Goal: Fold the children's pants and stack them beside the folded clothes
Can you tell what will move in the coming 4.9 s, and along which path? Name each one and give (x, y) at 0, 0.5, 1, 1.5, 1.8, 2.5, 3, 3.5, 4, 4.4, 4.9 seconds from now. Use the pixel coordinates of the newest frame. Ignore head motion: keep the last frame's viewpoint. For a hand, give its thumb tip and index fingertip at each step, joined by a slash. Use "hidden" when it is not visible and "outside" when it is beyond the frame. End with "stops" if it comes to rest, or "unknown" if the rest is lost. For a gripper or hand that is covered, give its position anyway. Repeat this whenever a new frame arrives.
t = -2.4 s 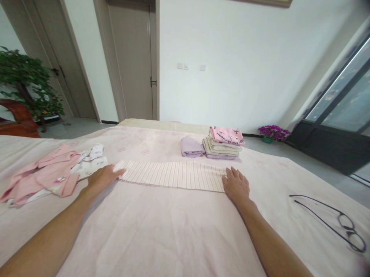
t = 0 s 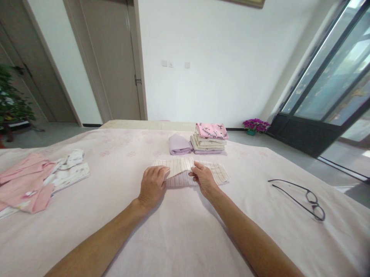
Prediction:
cream striped children's pants: (182, 171) (189, 172) (191, 173) (190, 173) (191, 174) (191, 173) (191, 174) (189, 172) (168, 177) stops
left hand: (162, 180)/(170, 171) (158, 184)/(167, 173) (164, 182)/(174, 178) (169, 187)/(173, 176) (169, 186)/(172, 175) (169, 185)/(170, 175) (164, 169)/(161, 167) (163, 164)/(161, 165) (140, 172)/(137, 166) (156, 178)/(158, 169) (155, 179)/(157, 168)
right hand: (191, 169)/(188, 163) (212, 168)/(209, 159) (221, 175)/(217, 168) (221, 177)/(218, 170) (221, 177)/(217, 168) (222, 176)/(218, 167) (215, 169)/(224, 162) (212, 169)/(216, 162) (195, 174)/(200, 165) (196, 179)/(189, 179) (194, 183)/(188, 182)

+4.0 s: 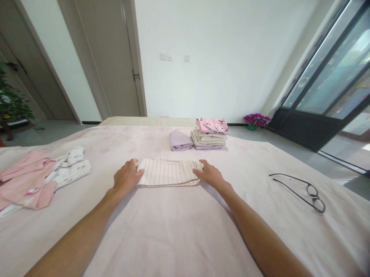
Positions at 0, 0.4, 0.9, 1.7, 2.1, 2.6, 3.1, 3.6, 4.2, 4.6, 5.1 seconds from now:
cream striped children's pants: (169, 172) (170, 172) (171, 172) (171, 173) (171, 170) (170, 173) (168, 173) (165, 171) (178, 169) (183, 168) (188, 168)
left hand: (141, 168)/(138, 162) (158, 174)/(159, 165) (157, 175)/(158, 164) (156, 176)/(158, 165) (167, 183)/(172, 172) (153, 177)/(158, 171) (141, 172)/(138, 169) (143, 168)/(144, 168) (180, 160)/(180, 156) (173, 161)/(176, 155) (187, 172)/(186, 163)
right hand: (196, 170)/(201, 161) (197, 175)/(191, 174) (195, 178)/(190, 177) (200, 179)/(195, 180) (182, 175)/(178, 165) (184, 177)/(183, 166) (173, 179)/(172, 174) (166, 172)/(169, 160) (177, 159)/(172, 159) (189, 168)/(184, 158) (199, 171)/(195, 158)

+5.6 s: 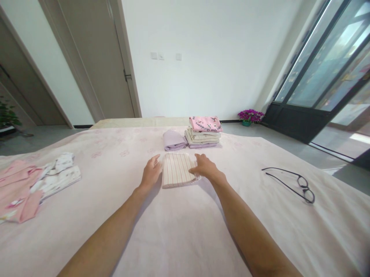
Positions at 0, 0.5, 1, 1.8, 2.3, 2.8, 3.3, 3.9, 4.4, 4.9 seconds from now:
cream striped children's pants: (179, 170) (179, 170) (172, 168) (170, 126) (170, 129) (170, 133) (169, 136) stops
left hand: (162, 163)/(162, 156) (171, 167)/(169, 165) (164, 167)/(162, 166) (144, 164)/(143, 160) (145, 164)/(146, 159) (145, 164)/(146, 159) (146, 165)/(148, 161) (146, 165)/(150, 163) (145, 166)/(149, 163) (119, 174)/(126, 168)
right hand: (191, 171)/(195, 158) (192, 173)/(193, 169) (184, 167)/(185, 160) (174, 126)/(175, 125) unknown

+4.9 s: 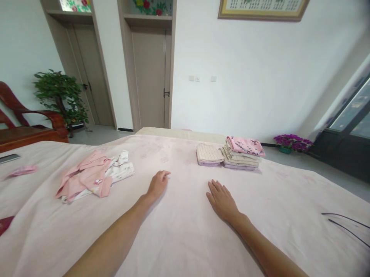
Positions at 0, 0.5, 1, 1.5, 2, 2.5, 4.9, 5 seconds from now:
pink children's pants: (87, 175) (88, 170) (102, 172) (126, 176) (117, 189) (117, 189) (160, 175) (162, 182)
white patterned children's garment: (120, 168) (120, 168) (120, 168) (120, 168) (120, 171) (125, 170) (101, 186) (101, 186)
left hand: (165, 178)/(169, 174) (100, 179)/(92, 177) unknown

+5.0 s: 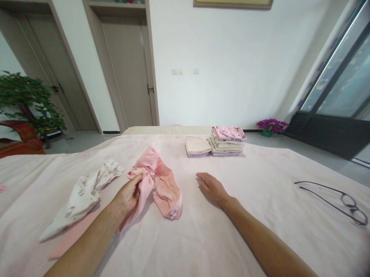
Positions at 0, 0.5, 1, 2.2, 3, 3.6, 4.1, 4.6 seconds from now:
pink children's pants: (150, 178) (162, 198) (168, 198) (207, 191) (208, 194) (207, 188) (217, 190) (221, 191)
left hand: (146, 175)/(146, 173) (173, 212)/(166, 216) (179, 235)/(170, 233) (135, 175)/(140, 173) (141, 187)/(144, 181) (135, 161)/(136, 163) (147, 163)/(144, 160) (149, 168)/(146, 170)
right hand: (201, 182)/(196, 175) (191, 175)/(187, 177) (166, 178)/(170, 177) unknown

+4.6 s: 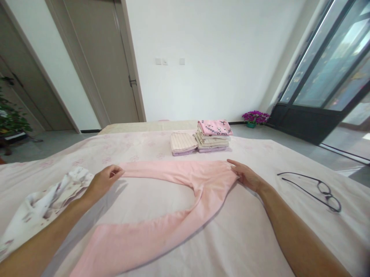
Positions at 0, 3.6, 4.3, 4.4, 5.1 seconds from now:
pink children's pants: (205, 192) (203, 198) (198, 198) stops
left hand: (124, 173)/(121, 175) (124, 163)/(120, 160) (156, 161)/(159, 159) (172, 169)/(175, 166) (152, 169)/(152, 171)
right hand: (230, 167)/(227, 161) (223, 162)/(224, 166) (215, 163)/(212, 163) (208, 170)/(205, 169) (205, 173)/(203, 165)

